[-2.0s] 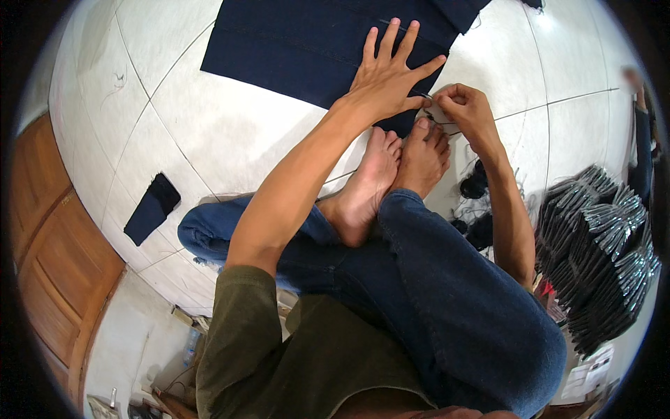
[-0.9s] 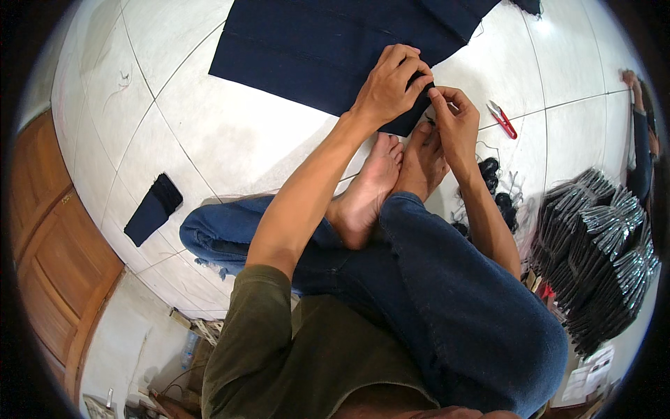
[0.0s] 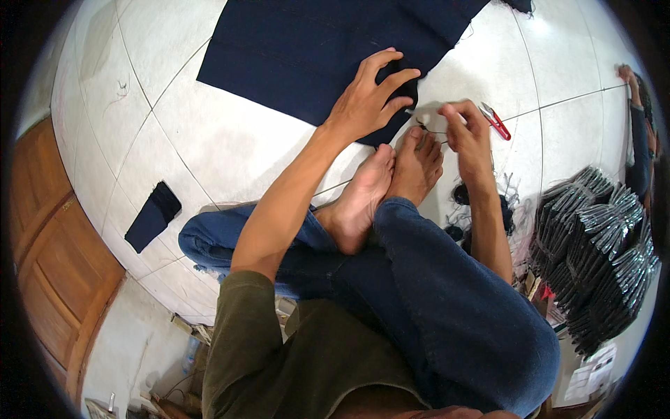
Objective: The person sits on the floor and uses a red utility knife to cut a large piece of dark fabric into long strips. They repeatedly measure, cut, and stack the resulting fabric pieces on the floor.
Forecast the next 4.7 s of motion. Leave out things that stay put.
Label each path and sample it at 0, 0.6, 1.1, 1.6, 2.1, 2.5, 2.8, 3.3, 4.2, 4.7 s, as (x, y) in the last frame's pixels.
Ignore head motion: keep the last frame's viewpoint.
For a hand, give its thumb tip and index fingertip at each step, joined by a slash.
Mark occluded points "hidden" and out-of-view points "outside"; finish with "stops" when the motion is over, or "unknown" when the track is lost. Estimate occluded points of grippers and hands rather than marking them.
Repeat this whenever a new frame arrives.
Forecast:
large dark navy fabric: (325, 50) (338, 38) (348, 36) (361, 24) (358, 24) (347, 33) (334, 34) (350, 28) (354, 25) (356, 28)
red thread snips: (496, 123) (496, 120) (484, 99) (469, 76) (444, 88) (543, 147) (517, 139) (484, 77) (479, 67) (496, 95)
left hand: (409, 102)/(413, 73) (426, 90)/(427, 76) (427, 76)/(424, 77) (450, 90)/(447, 89) (432, 59)/(438, 58) (381, 95)/(375, 83) (425, 81)/(429, 67) (450, 90)/(445, 82) (449, 89)/(442, 83) (433, 68)/(427, 51)
right hand: (450, 109)/(446, 114) (488, 121)/(497, 105) (491, 89)/(487, 83) (460, 75)/(468, 62) (415, 80)/(413, 68) (524, 126)/(512, 122) (505, 128)/(517, 124) (473, 74)/(483, 63) (473, 66)/(481, 56) (455, 66)/(440, 65)

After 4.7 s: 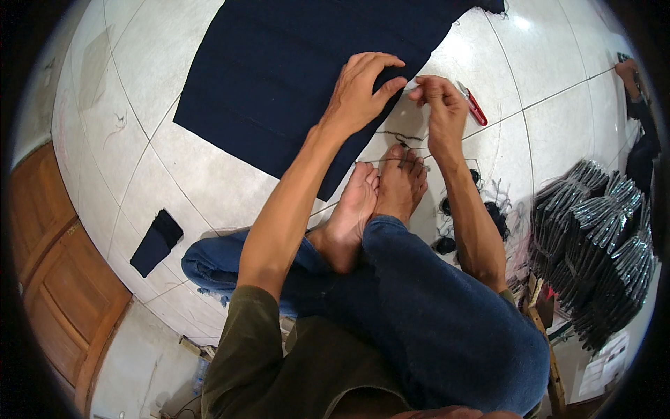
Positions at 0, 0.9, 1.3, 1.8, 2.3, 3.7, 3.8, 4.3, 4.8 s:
large dark navy fabric: (312, 68) (293, 79) (293, 79) (293, 79) (293, 79) (293, 79) (293, 79) (293, 79) outside
black thread strand: (406, 137) (444, 168) (409, 141) (399, 145) (418, 144) (421, 159) (410, 152) (358, 119) (447, 147)
left hand: (406, 86)/(398, 69) (437, 184)/(444, 159) (385, 95)/(394, 112) (379, 100)/(392, 112) (405, 161)/(410, 155) (415, 156)/(413, 157) (402, 150)/(403, 150) (269, 80)/(247, 78) (316, 33)/(251, 32)
right hand: (427, 81)/(414, 81) (458, 174)/(448, 170) (433, 153)/(437, 147) (445, 177)/(453, 166) (429, 147)/(434, 140) (457, 88)/(450, 79) (416, 95)/(405, 65) (351, 113)/(344, 125) (447, 137)/(438, 148)

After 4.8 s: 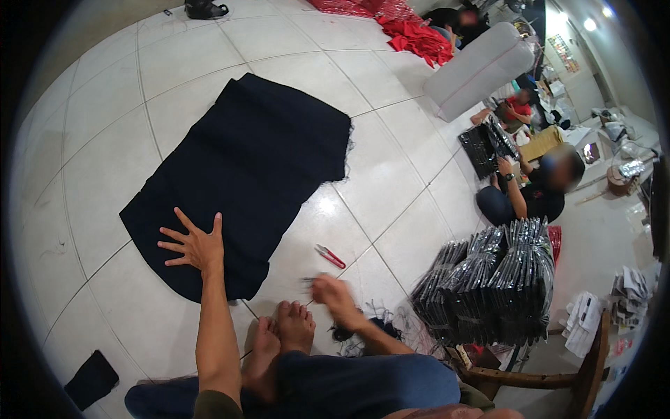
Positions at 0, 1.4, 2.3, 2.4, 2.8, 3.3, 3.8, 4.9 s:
large dark navy fabric: (239, 178) (216, 238) (220, 200) (220, 200) (224, 197) (229, 193) (240, 196) (210, 238)
black thread strand: (311, 286) (293, 283) hidden hidden hidden hidden (258, 303) (286, 306)
left hand: (218, 217)/(174, 209) (202, 233)/(166, 229) (191, 244)/(161, 239) unknown
right hand: (316, 282)/(312, 292) (282, 291)/(296, 284) (294, 321)/(307, 330) (289, 317)/(301, 325) (320, 318)/(340, 322) (279, 309)/(291, 311) (258, 315)/(270, 314) (274, 310)/(286, 309)

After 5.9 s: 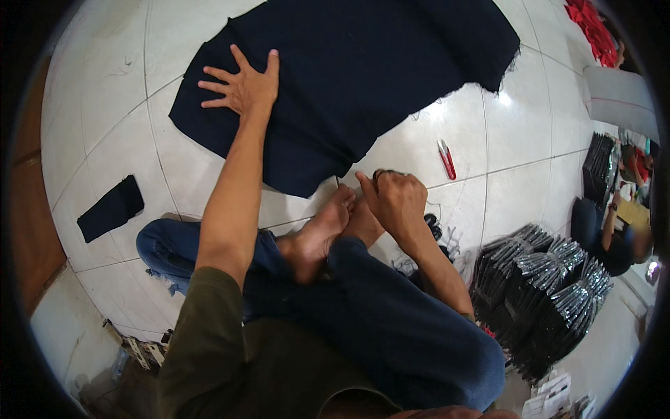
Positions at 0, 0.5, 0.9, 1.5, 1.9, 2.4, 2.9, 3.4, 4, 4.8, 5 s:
large dark navy fabric: (340, 79) (338, 73) (366, 64) (353, 72) (346, 77) (345, 74) (341, 77) (348, 74) (355, 86) (347, 82) (347, 80)
black thread strand: (383, 175) (448, 252) (374, 154) (431, 244) (379, 214) (412, 205) (455, 249) (389, 157) (406, 212) (455, 258) (444, 252)
right hand: (358, 178)/(377, 187) (424, 249)/(444, 265) (345, 179)/(357, 180) (415, 247)/(433, 260) (364, 218)/(368, 231) (394, 202)/(412, 218) (434, 248)/(450, 261) (359, 174)/(367, 153) (390, 212)/(407, 227) (438, 255)/(454, 272) (430, 253)/(447, 266)

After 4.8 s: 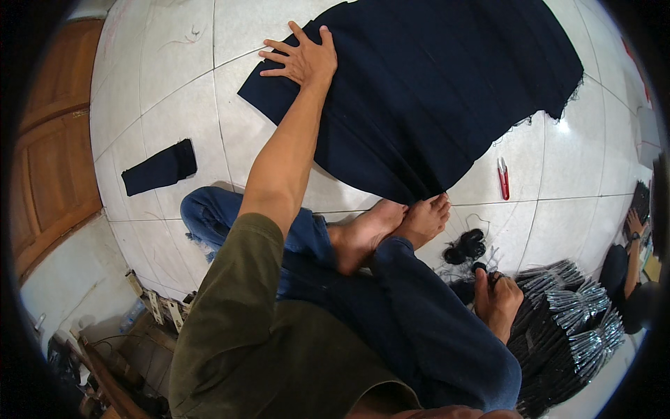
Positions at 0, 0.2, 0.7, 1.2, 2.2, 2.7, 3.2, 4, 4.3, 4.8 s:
large dark navy fabric: (419, 84) (420, 82) (422, 82) (416, 82) (418, 81) (418, 81) (439, 63) (446, 66) (432, 75) (411, 91)
black thread strand: (494, 279) (485, 271) (466, 193) (467, 219) (490, 258) (493, 269) (488, 207) (475, 236) (483, 256) (501, 306)
right hand: (479, 272)/(490, 292) (472, 268)/(484, 285) (444, 190)/(453, 195) (456, 213)/(468, 233) (476, 249)/(487, 268) (479, 260)/(488, 275) (464, 208)/(463, 196) (478, 231)/(465, 260) (493, 253)/(482, 283) (525, 309)/(510, 317)

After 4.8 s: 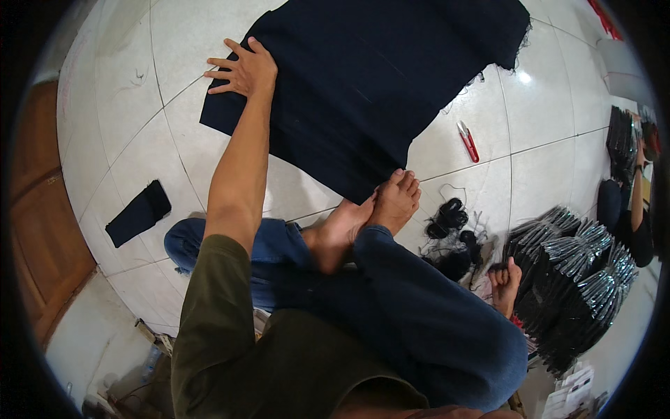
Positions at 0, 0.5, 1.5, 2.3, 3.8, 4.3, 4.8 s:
large dark navy fabric: (356, 79) (369, 69) (369, 69) (357, 82) (349, 82) (344, 76) (357, 76)
red thread snips: (468, 141) (468, 141) (468, 141) (452, 149) (410, 138) (398, 132) (453, 159)
black thread strand: (498, 269) (478, 246) (471, 238) hidden hidden hidden hidden
left hand: (252, 39)/(225, 40) (396, 120)/(390, 107) (426, 208)/(430, 191) (414, 113)/(420, 93) (384, 150)/(397, 118) (383, 149)/(396, 117) (351, 170)/(354, 138)
right hand: (524, 266)/(511, 278) (512, 262)/(474, 227) (509, 201)/(525, 187) (453, 150)/(452, 145) (413, 140)/(412, 140) (402, 133)/(401, 135) (394, 138)/(405, 126)

